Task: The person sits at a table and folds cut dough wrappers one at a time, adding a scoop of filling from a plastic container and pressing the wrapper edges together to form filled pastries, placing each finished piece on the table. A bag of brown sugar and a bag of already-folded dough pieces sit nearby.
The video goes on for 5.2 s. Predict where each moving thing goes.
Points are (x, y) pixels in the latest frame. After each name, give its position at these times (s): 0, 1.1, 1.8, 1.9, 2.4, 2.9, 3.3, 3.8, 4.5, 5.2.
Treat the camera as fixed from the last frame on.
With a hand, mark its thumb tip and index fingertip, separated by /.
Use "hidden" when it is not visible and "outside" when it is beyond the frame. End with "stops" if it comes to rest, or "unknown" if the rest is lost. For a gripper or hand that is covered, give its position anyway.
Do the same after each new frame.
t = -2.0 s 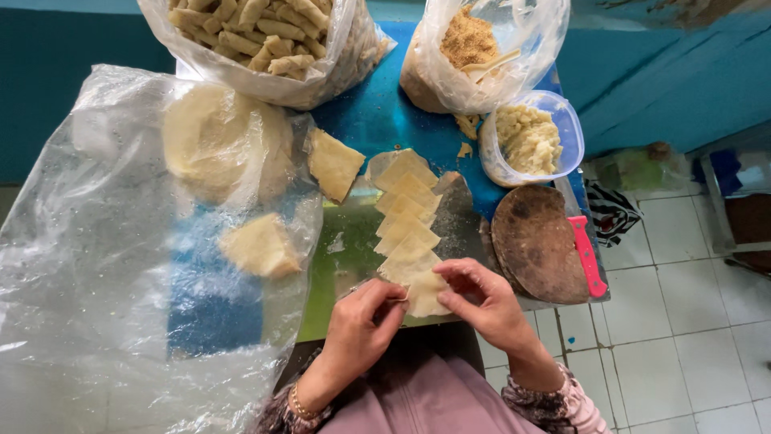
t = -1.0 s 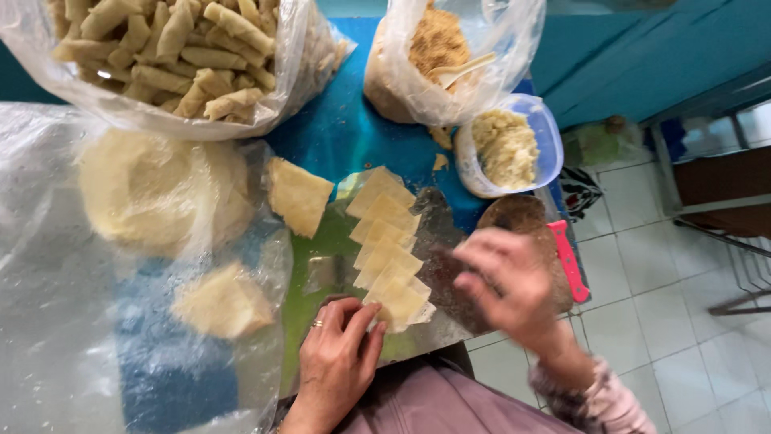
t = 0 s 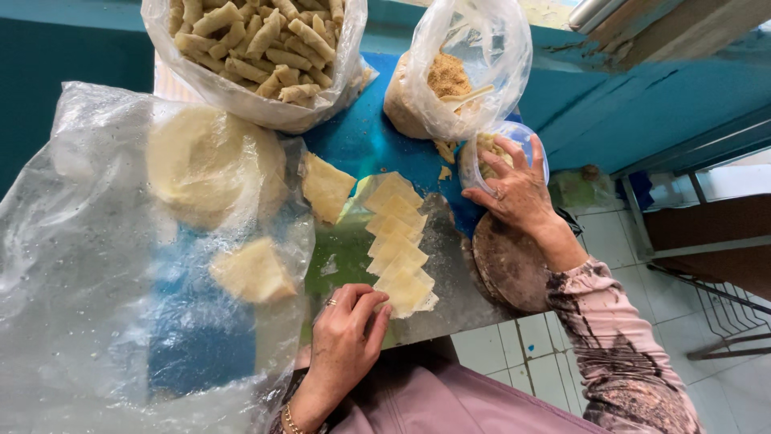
right hand: (466, 196)/(490, 189) (427, 277)/(394, 258) (431, 174)/(397, 154) (426, 176)/(403, 153) (444, 295)/(406, 280) (436, 287)/(402, 269) (445, 269)/(409, 251) (430, 188)/(404, 163) (455, 291)/(428, 270) (475, 234)/(488, 199)

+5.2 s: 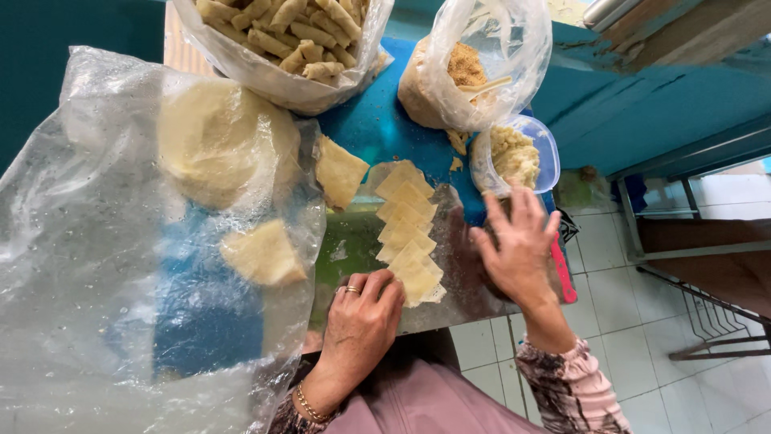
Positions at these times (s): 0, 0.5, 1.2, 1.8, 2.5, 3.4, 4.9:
small white plastic spoon: (483, 87) (483, 87) (484, 78) (429, 269) (473, 231) hidden hidden
thin pale dough wrapper: (418, 282) (418, 282) (418, 282) (418, 282) (418, 282) (410, 282) (409, 300)
left hand: (398, 300)/(396, 289) (390, 300)/(393, 287) (387, 296)/(386, 290) (386, 293)/(392, 277) (383, 300)/(380, 286) (387, 299)/(382, 298) (380, 289)/(383, 275)
right hand: (480, 228)/(495, 194) (509, 150)/(499, 131) (491, 63)/(491, 65) (445, 254)/(443, 251) (494, 223)/(487, 219) (431, 294)/(439, 282) (412, 312)/(407, 304)

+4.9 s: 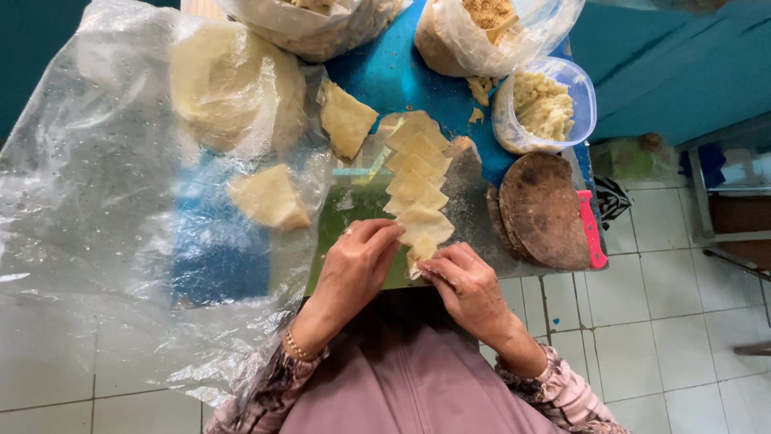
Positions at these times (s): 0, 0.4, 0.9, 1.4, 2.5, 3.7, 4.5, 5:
thin pale dough wrapper: (420, 256) (421, 256) (424, 263) (429, 268) (426, 274) (429, 264) (433, 263) (326, 336)
left hand: (395, 246)/(399, 232) (411, 271)/(414, 264) (416, 285)/(412, 281) (419, 279)/(415, 276) (419, 286)/(417, 280) (422, 278)/(423, 265) (425, 272)/(422, 264) (308, 330)/(300, 312)
right hand: (428, 273)/(423, 265) (427, 268)/(431, 262) (429, 273)/(429, 269) (432, 286)/(435, 278) (433, 287)/(437, 278) (446, 275)/(439, 261) (459, 209)/(443, 200) (492, 205)/(488, 190)

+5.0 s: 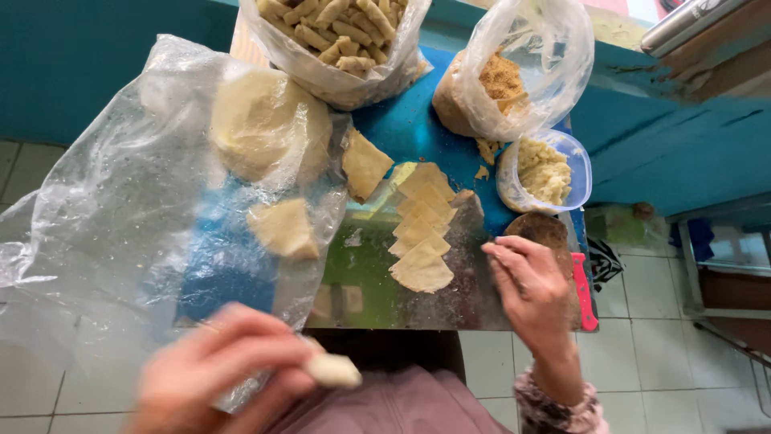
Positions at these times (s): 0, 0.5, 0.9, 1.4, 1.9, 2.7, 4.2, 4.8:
small white plastic spoon: hidden hidden hidden (533, 101) (445, 266) (441, 269) (510, 91) (510, 91)
left hand: (313, 362)/(308, 343) (331, 5)/outside (373, 353)/(375, 325) (394, 313)/(396, 298) (411, 287)/(420, 266) (409, 288)/(413, 264) (409, 291)/(410, 282) (405, 278)/(407, 275)
right hand: (493, 258)/(491, 244) (550, 170)/(546, 160) (494, 96)/(496, 95) (546, 101)/(538, 102) (465, 262)/(458, 252) (478, 284)/(462, 261) (430, 295)/(436, 281) (420, 283)/(422, 272)

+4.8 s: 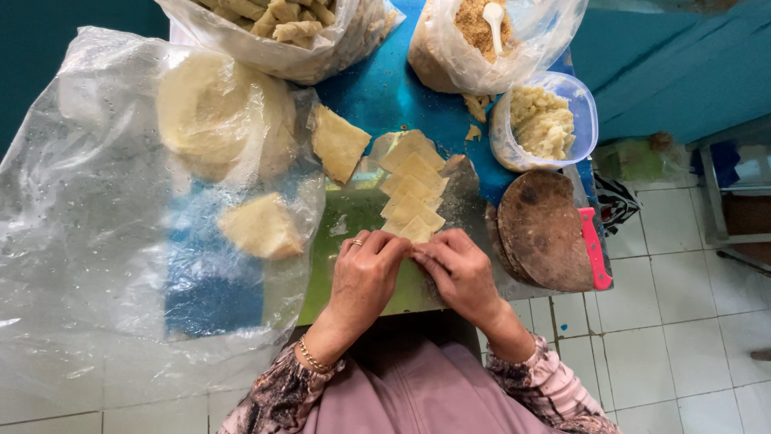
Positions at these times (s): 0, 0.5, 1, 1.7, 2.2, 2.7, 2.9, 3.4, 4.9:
thin pale dough wrapper: (414, 241) (412, 248) (416, 271) (418, 268) (419, 269) (418, 267) (416, 265) (417, 275) (306, 323)
left hand: (402, 252)/(403, 250) (406, 244)/(402, 241) (413, 292)/(410, 286) (413, 288)/(413, 280) (408, 286)/(414, 278) (403, 282)/(410, 272) (412, 281)/(411, 266) (405, 297)/(411, 274) (294, 329)/(286, 310)
right hand: (418, 255)/(419, 244) (424, 259)/(419, 244) (429, 287)/(423, 279) (427, 282)/(428, 275) (423, 289)/(429, 277) (423, 280)/(428, 267) (428, 273)/(429, 264) (429, 282)/(432, 273) (510, 239)/(515, 225)

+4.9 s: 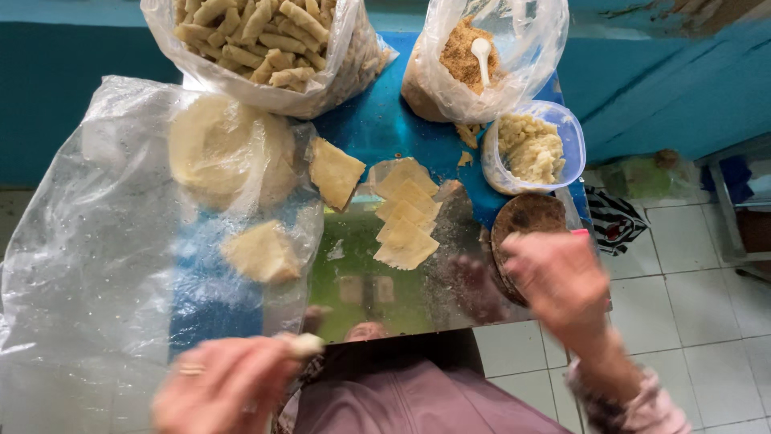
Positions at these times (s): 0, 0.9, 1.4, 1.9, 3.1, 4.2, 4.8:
small white plastic spoon: (482, 58) (483, 58) (482, 61) (480, 62) hidden (490, 56) (451, 223)
right hand: (506, 260)/(509, 246) (496, 64)/(496, 62) (477, 69)/(495, 63) (485, 62)/(492, 58) (477, 49)/(479, 41) (505, 53)/(507, 56) (475, 211)/(477, 206)

